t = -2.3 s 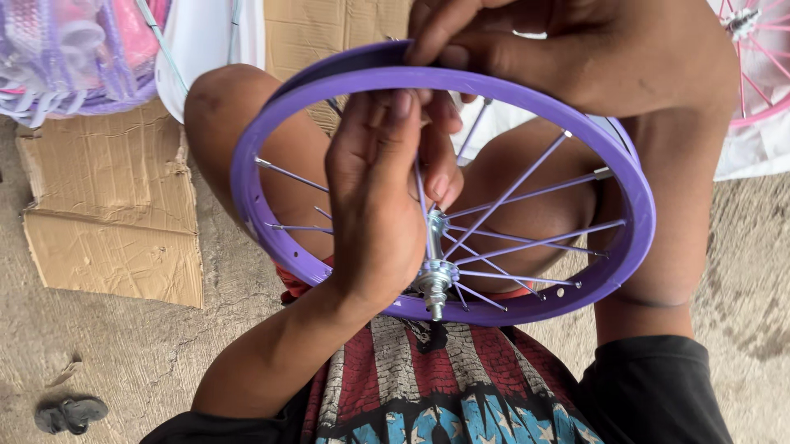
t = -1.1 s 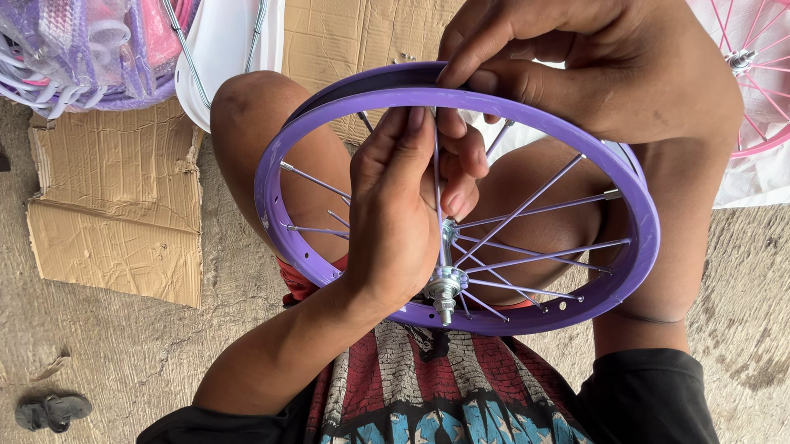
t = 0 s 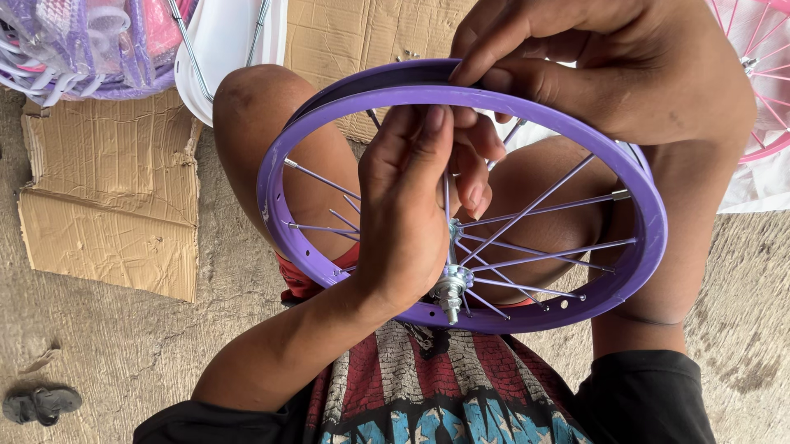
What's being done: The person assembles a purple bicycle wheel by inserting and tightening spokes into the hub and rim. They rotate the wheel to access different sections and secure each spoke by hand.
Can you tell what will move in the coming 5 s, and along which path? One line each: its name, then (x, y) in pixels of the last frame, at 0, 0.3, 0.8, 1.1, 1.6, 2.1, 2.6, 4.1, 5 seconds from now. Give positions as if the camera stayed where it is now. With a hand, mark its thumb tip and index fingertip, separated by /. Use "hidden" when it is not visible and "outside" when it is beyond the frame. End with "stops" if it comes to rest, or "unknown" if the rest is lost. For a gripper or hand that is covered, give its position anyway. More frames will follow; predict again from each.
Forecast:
purple spoked bicycle wheel: (460, 210) (493, 215) (572, 214) (611, 225) (694, 258) (711, 318) (733, 332) outside outside
left hand: (431, 110)/(472, 130) (471, 117)/(505, 111) (549, 101)/(593, 95) (586, 97)/(637, 131) (688, 131)/(734, 165) (439, 278)/(395, 244) (651, 191)/(677, 156) outside outside
right hand: (496, 87)/(471, 69) (540, 64)/(517, 48) (635, 54)/(612, 37) (691, 60)/(667, 47) (772, 93)/(747, 78) outside outside outside outside

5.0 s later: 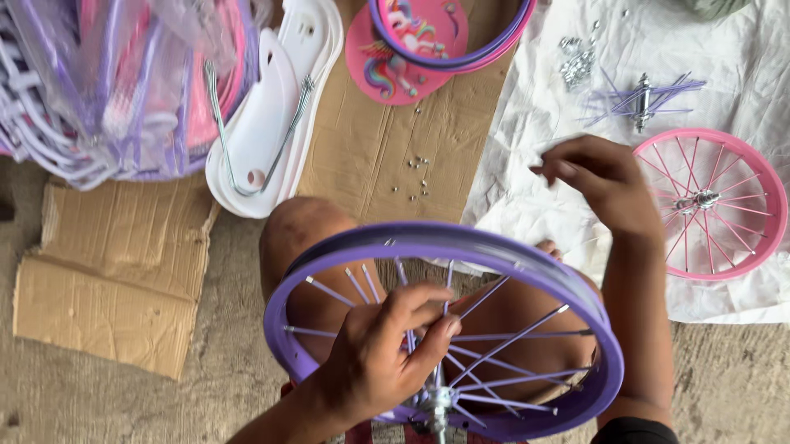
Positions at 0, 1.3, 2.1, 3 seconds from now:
purple spoked bicycle wheel: (444, 352) (533, 293) (464, 334) (467, 331)
left hand: (453, 324)/(442, 292) (572, 247)/(563, 234) (505, 278)/(493, 272) (518, 238)/(508, 225)
right hand: (556, 168)/(546, 163) (596, 123)/(601, 113) (528, 195)/(541, 190) (518, 206)/(518, 196)

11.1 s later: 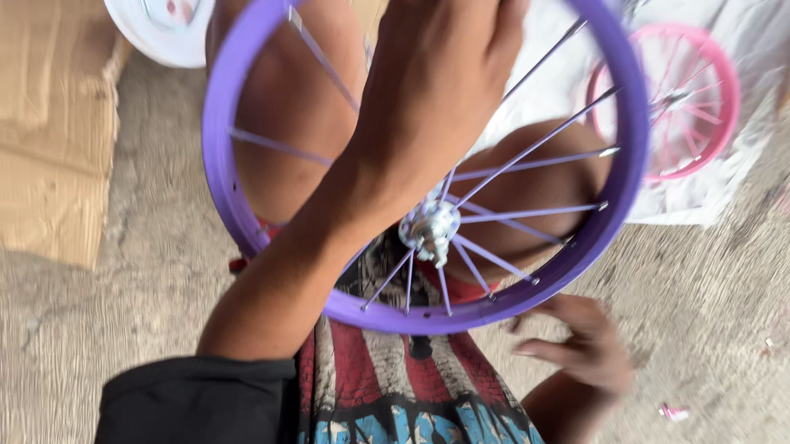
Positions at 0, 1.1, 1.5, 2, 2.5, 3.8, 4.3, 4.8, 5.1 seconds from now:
purple spoked bicycle wheel: (428, 166) (396, 235) (398, 229) (393, 209) (386, 192) (370, 165) (364, 145) (362, 109) (392, 130)
left hand: outside (455, 137)/(443, 124) (463, 110)/(454, 109) (458, 65)/(467, 72) (436, 54)/(419, 48) outside/(408, 7) outside outside outside
right hand: (518, 346)/(519, 302) (511, 165)/(473, 108) (513, 141)/(469, 84) (501, 110)/(459, 57) (498, 85)/(450, 19) (482, 35)/outside (475, 19)/outside outside (504, 30)/outside

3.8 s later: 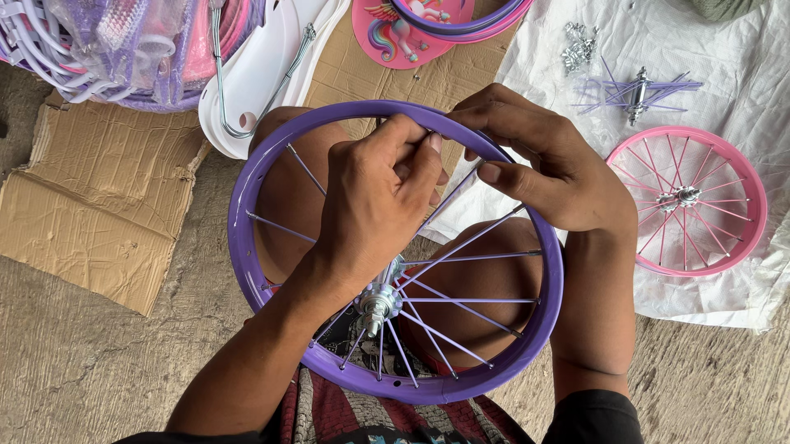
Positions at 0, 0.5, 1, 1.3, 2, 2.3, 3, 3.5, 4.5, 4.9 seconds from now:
purple spoked bicycle wheel: (394, 263) (390, 247) (389, 223) (413, 237) (436, 240) (449, 241) (465, 241) (460, 242) (489, 244) (509, 251)
left hand: (440, 141)/(431, 151) (428, 122)/(437, 144) (387, 111)/(397, 98) (455, 136)/(466, 127) (485, 127)/(475, 117) (487, 121)/(486, 118) (514, 142)/(496, 133) (500, 146)/(486, 138) (520, 153)/(531, 127) (551, 168)/(559, 141)
right hand: (482, 176)/(449, 129) (478, 163)/(448, 115) (486, 151)/(456, 102) (504, 169)/(486, 124) (515, 156)/(500, 123) (530, 154)/(511, 121) (553, 164)/(530, 124) (538, 165)/(526, 125) (532, 279)/(506, 220) (530, 270)/(514, 233)

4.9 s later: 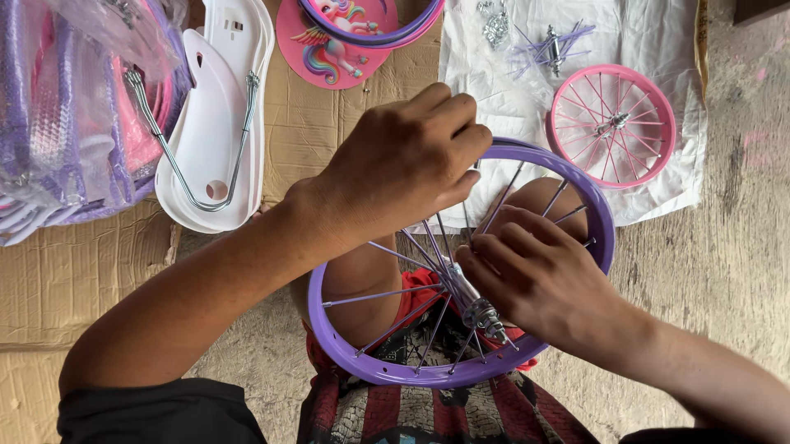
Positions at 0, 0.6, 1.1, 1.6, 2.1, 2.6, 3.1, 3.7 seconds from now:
left hand: (469, 175)/(467, 149) (457, 176)/(451, 156) (450, 172)/(445, 154) (441, 168)/(460, 136) (455, 185)/(444, 178) (448, 198)/(438, 194) (464, 200)/(450, 196) (463, 198)/(442, 194)
right hand: (486, 275)/(458, 246) (471, 312)/(451, 247) (465, 306)/(446, 246) (464, 310)/(445, 240) (478, 304)/(454, 248) (478, 302)/(445, 250) (482, 301)/(446, 247) (477, 289)/(441, 243)

